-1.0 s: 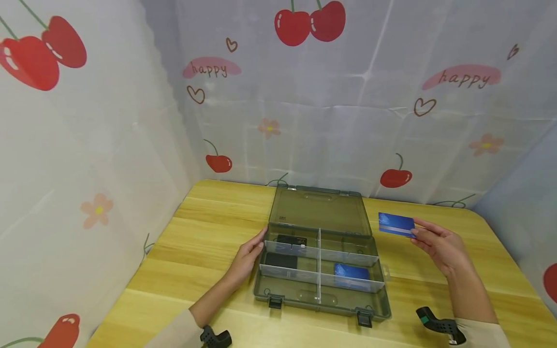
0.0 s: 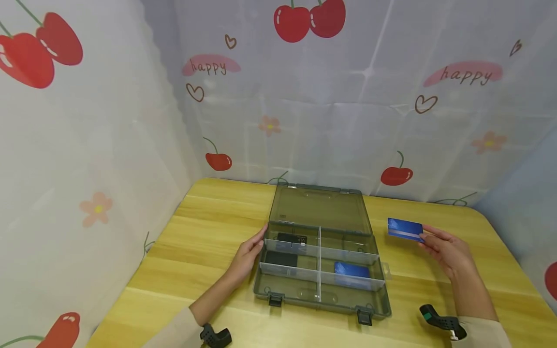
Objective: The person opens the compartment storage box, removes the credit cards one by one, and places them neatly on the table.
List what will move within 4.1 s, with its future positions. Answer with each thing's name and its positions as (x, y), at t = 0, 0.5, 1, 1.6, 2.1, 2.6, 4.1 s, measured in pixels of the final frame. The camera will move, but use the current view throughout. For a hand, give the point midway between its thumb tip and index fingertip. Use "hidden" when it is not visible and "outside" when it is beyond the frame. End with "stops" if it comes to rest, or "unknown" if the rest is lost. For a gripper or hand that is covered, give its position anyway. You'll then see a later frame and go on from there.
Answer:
blue credit card: (406, 230) (406, 235) (406, 238) (406, 240) stops
right hand: (422, 230) (422, 235) (421, 238) (422, 239) (427, 239) (429, 239) (433, 238)

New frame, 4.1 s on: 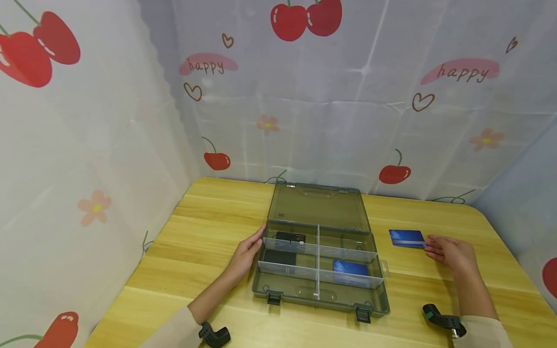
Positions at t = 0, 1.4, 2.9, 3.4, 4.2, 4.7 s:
right hand: (431, 236) (429, 227) (409, 216) (395, 221) (367, 250) (366, 250)

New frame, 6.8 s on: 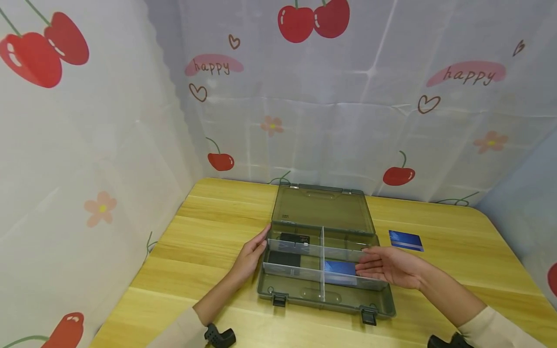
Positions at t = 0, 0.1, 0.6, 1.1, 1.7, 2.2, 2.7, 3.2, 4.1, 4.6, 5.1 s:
blue credit card: (341, 272) (341, 272) (341, 269) (339, 266) (340, 266) (340, 263) (340, 258) (344, 255) (357, 236) (366, 231) (375, 227)
right hand: (365, 253) (364, 253) (362, 254) (354, 254) (351, 261) (350, 258) (350, 252) (355, 249) (371, 231) (382, 226) (392, 223)

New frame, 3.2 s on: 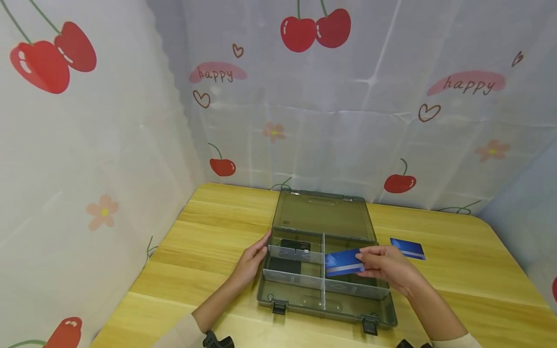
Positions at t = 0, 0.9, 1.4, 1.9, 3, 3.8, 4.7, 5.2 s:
blue credit card: (345, 262) (358, 243) (367, 238) (376, 234) (389, 228) (399, 227) (410, 230) (416, 232)
right hand: (357, 256) (372, 237) (384, 232) (393, 230) (408, 227) (418, 225) (427, 228) (434, 233)

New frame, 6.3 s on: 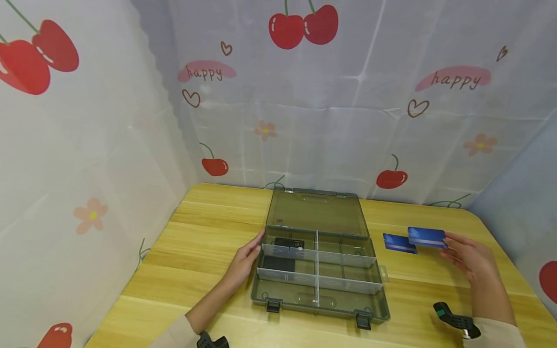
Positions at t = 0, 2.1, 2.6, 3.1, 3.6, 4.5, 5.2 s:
blue credit card: (427, 238) hidden (432, 248) (431, 249) stops

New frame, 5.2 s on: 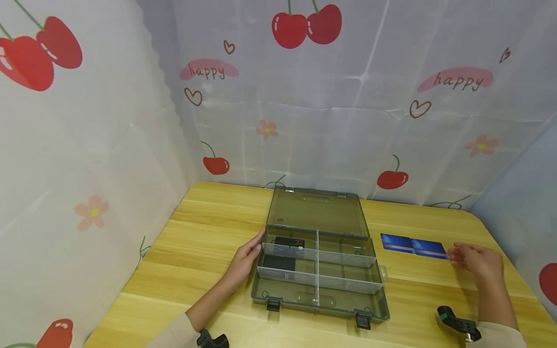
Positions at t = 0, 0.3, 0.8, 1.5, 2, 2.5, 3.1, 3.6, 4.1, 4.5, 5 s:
right hand: (460, 245) (456, 235) (450, 222) (441, 215) (428, 216) (407, 217) (382, 222) (353, 232) (333, 240) (318, 246) (313, 243)

